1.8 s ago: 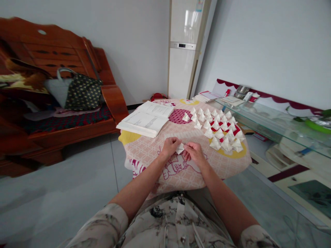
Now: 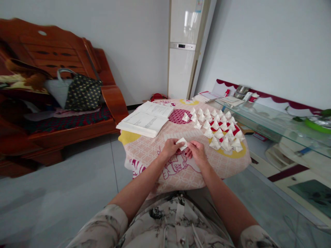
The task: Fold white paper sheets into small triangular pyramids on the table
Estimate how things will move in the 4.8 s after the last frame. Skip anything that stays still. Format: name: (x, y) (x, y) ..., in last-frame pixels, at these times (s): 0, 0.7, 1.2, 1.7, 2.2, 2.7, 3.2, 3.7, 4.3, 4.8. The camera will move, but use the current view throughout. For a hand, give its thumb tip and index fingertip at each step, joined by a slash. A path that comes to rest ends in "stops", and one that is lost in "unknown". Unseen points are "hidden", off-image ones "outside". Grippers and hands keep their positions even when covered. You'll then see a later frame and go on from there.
left hand: (185, 143)/(181, 147) (186, 146)/(183, 150) (185, 147)/(183, 150) (183, 141)/(179, 144) (182, 140)/(179, 143) (181, 139)/(179, 144) (180, 140)/(179, 138) (180, 148)/(184, 148) (179, 149)/(183, 149) (181, 153)/(182, 151)
right hand: (186, 143)/(187, 148) (187, 143)/(187, 148) (188, 143)/(189, 148) (188, 144)/(189, 149) (187, 144)/(187, 149) (186, 145)/(187, 150) (183, 148)/(184, 152) (180, 152)/(182, 154) (188, 146)/(184, 148) (186, 152)/(183, 154)

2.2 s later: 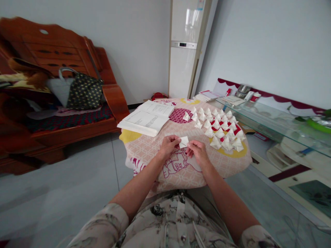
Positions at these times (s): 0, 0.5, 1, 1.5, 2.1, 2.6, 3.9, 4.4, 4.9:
small folded white paper: (184, 142) (183, 143) (182, 144) (182, 147) (183, 147) (183, 149) stops
left hand: (183, 139)/(180, 143) (182, 138)/(180, 143) (181, 140)/(180, 137) (181, 147)/(185, 147) (180, 148)/(183, 148) (181, 152)/(183, 150) (176, 149)/(178, 153) (176, 148)/(174, 151) (175, 148)/(174, 152)
right hand: (188, 144)/(188, 149) (186, 144)/(187, 149) (184, 147)/(184, 151) (181, 151)/(183, 153) (188, 145)/(185, 147) (186, 151)/(184, 153) (185, 148)/(185, 152) (184, 147)/(186, 150) (184, 147)/(186, 149)

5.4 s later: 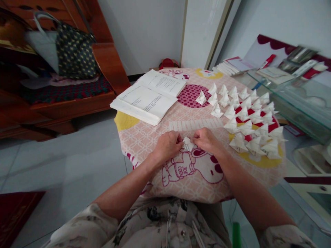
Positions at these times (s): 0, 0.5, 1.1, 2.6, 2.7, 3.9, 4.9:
small folded white paper: (188, 144) (189, 144) (190, 135) (192, 132) (192, 130) hidden (192, 133)
left hand: (181, 142)/(180, 143) (189, 139)/(185, 141) (191, 132)/(184, 134) (190, 131)/(185, 133) (189, 131)/(185, 134) (193, 141)/(196, 143) (192, 132)/(188, 129)
right hand: (192, 141)/(195, 143) (192, 139)/(195, 142) (195, 132)/(194, 134) (196, 131)/(196, 127) (199, 128)/(200, 126) (197, 132)/(199, 135) (196, 130)/(193, 129)

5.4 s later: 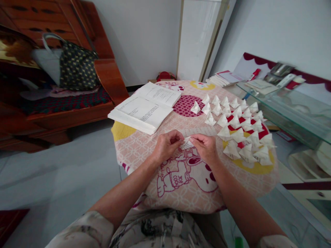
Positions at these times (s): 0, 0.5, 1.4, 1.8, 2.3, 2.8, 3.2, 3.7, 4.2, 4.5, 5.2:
left hand: (184, 142)/(182, 142) (188, 143)/(184, 143) (186, 143)/(181, 145) (188, 143)/(182, 146) (188, 144)/(182, 145) (186, 137)/(183, 135) (187, 141)/(184, 143) (186, 144)/(184, 142) (185, 145)/(182, 146) stops

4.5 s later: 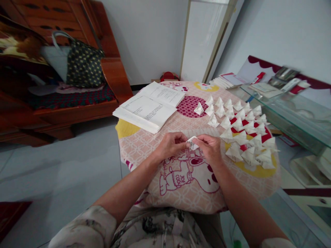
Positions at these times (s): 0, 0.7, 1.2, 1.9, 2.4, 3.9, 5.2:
small folded white paper: (193, 143) (193, 144) (191, 146) (188, 146) (188, 147) (188, 136) (187, 139)
left hand: (192, 145)/(187, 144) (192, 143)/(187, 146) (194, 145)/(187, 148) (192, 145)/(188, 147) (192, 141)/(185, 147) (189, 140)/(184, 141) (185, 144)/(187, 139)

